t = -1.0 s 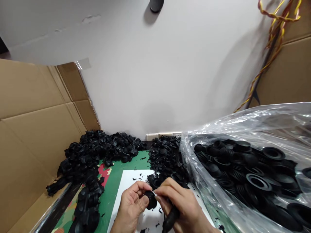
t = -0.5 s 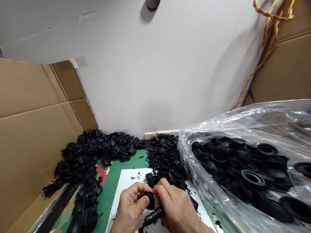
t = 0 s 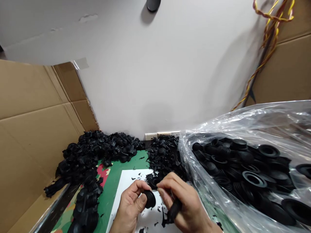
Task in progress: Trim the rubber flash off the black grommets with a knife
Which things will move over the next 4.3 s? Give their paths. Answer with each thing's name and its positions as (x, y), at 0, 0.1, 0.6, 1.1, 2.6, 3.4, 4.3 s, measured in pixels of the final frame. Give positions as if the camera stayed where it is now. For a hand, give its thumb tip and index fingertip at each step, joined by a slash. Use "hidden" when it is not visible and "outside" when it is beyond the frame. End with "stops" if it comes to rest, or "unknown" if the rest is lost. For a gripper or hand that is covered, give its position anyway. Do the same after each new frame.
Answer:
black-handled trimming knife: (174, 210) (168, 219) (154, 219) (178, 184) (183, 192) (178, 190) (179, 191)
left hand: (148, 192)/(149, 190) (148, 192)/(149, 189) (153, 193)/(152, 192) (140, 188)/(146, 185) (140, 190)/(150, 189) (141, 187)/(146, 187) (144, 195)/(148, 189)
right hand: (162, 189)/(158, 192) (158, 195)/(151, 196) (160, 196)/(157, 205) (168, 175)/(173, 187) (163, 193)/(160, 185) (162, 191)/(160, 195) (161, 191)/(160, 187)

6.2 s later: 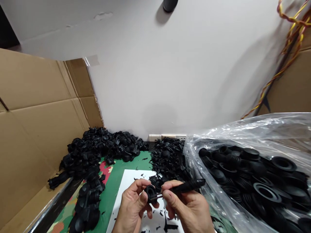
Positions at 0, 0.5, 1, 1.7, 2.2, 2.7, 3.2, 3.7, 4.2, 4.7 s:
black rubber grommet: (151, 194) (153, 196) (145, 189) (151, 193) (146, 190) (150, 194) (151, 192) (150, 194) (151, 195) (148, 193)
black-handled trimming knife: (182, 188) (179, 186) (183, 184) (180, 187) (185, 186) (163, 196) (162, 198) (168, 195) (159, 201) (172, 191)
left hand: (149, 191)/(151, 186) (153, 197)/(151, 187) (140, 182)/(143, 178) (149, 190)/(149, 184) (142, 182)/(146, 180) (149, 187)/(150, 186) (157, 195)/(154, 188) (145, 184)/(150, 182) (157, 193)/(153, 188) (143, 181)/(149, 183)
right hand: (163, 188)/(163, 188) (165, 183)/(164, 192) (167, 184)/(167, 190) (164, 185)/(162, 191) (168, 184)/(168, 188) (154, 193)/(154, 210) (159, 201)/(155, 213) (157, 190)/(159, 204) (159, 207)/(153, 214) (164, 188)/(168, 201)

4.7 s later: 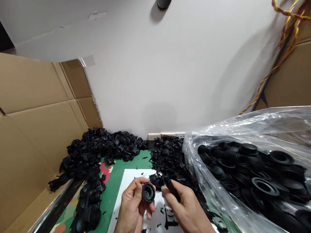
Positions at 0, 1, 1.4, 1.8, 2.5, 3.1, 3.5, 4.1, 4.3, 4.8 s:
black rubber grommet: (148, 192) (154, 195) (151, 193) (152, 194) (151, 191) (153, 191) (152, 192) (150, 189) (151, 190) (152, 191)
black-handled trimming knife: (172, 190) (165, 192) (173, 190) (161, 198) (174, 185) (165, 196) (161, 197) (169, 192) (164, 197) (160, 198)
left hand: (143, 180)/(149, 182) (152, 188)/(154, 187) (148, 182)/(151, 181) (154, 189)/(153, 184) (144, 180)/(149, 180) (154, 192)/(154, 181) (157, 193)/(154, 184) (145, 185)/(149, 177) (150, 189)/(153, 180) (159, 195)/(156, 185)
right hand: (164, 186)/(168, 199) (164, 197)/(163, 200) (161, 187)/(166, 199) (158, 200)/(157, 208) (165, 182)/(168, 194) (157, 195)/(160, 209) (164, 204)/(160, 205) (161, 190)/(158, 193) (156, 195)/(156, 209) (164, 201)/(160, 202)

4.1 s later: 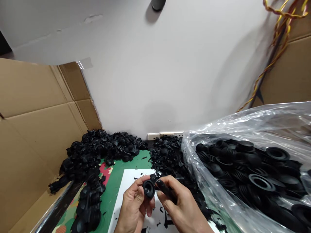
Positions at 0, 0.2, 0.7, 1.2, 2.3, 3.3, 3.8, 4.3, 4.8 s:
black rubber grommet: (149, 189) (150, 189) (151, 190) (147, 191) (150, 191) (147, 193) (151, 192) (149, 192) (150, 197)
black-handled trimming knife: (167, 191) (162, 196) (159, 197) (172, 180) (161, 201) (178, 188) (155, 223) (153, 222) (167, 190)
left hand: (144, 184)/(148, 177) (148, 188)/(151, 179) (157, 194)/(154, 185) (143, 181)/(149, 178) (145, 181)/(153, 179) (140, 181)/(151, 176) (150, 188)/(156, 182) (149, 187)/(155, 181) (145, 189)/(156, 183)
right hand: (159, 189)/(156, 192) (155, 194)/(154, 208) (163, 200)/(159, 201) (174, 184)/(171, 184) (158, 195)/(151, 203) (162, 183)/(162, 191) (159, 198)/(155, 207) (160, 197)/(154, 205) (172, 185)/(168, 187)

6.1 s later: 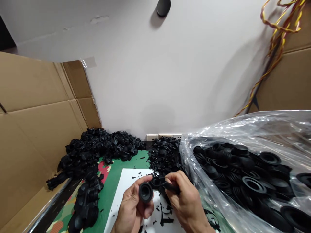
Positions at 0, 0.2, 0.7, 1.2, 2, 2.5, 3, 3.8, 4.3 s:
black-handled trimming knife: (170, 187) (170, 192) (163, 206) (161, 212) (154, 219) (152, 217) (171, 192) (155, 215) (169, 192)
left hand: (139, 181)/(150, 178) (137, 180)/(149, 178) (137, 178)/(148, 183) (140, 180)/(147, 181) (143, 183)/(149, 183) (150, 189)/(151, 183) (136, 177)/(149, 184) (144, 183)/(151, 187) (137, 180)/(149, 184)
right hand: (170, 182)/(167, 186) (164, 183)/(167, 196) (159, 190)/(153, 194) (155, 196)/(150, 198) (155, 198)/(148, 202) (155, 198)/(152, 205) (165, 185)/(167, 196) (153, 197)/(148, 202) (165, 189)/(164, 194)

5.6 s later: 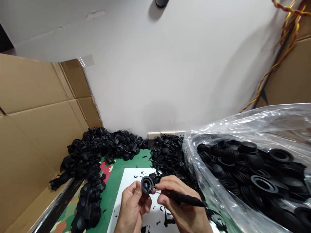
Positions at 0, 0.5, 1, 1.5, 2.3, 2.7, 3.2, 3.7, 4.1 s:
black rubber grommet: (147, 185) (150, 188) (152, 190) (150, 188) (152, 192) (152, 194) (152, 188) (155, 192) (157, 195)
black-handled trimming knife: (182, 198) (178, 198) (179, 183) (188, 176) (161, 189) (155, 191) (177, 178) (163, 184) (165, 182)
left hand: (142, 179)/(148, 188) (143, 181)/(145, 197) (146, 182)/(149, 199) (145, 181)/(150, 195) (150, 187)/(150, 198) (157, 190)/(152, 200) (146, 180)/(147, 196) (150, 184)/(151, 200) (154, 185)/(153, 201)
right hand: (159, 197)/(156, 190) (157, 196)/(155, 192) (163, 179)/(161, 187) (176, 173)/(173, 183) (158, 190)/(157, 200) (164, 197)/(159, 201) (167, 178)/(170, 188) (155, 190)/(157, 191) (159, 195)/(159, 193)

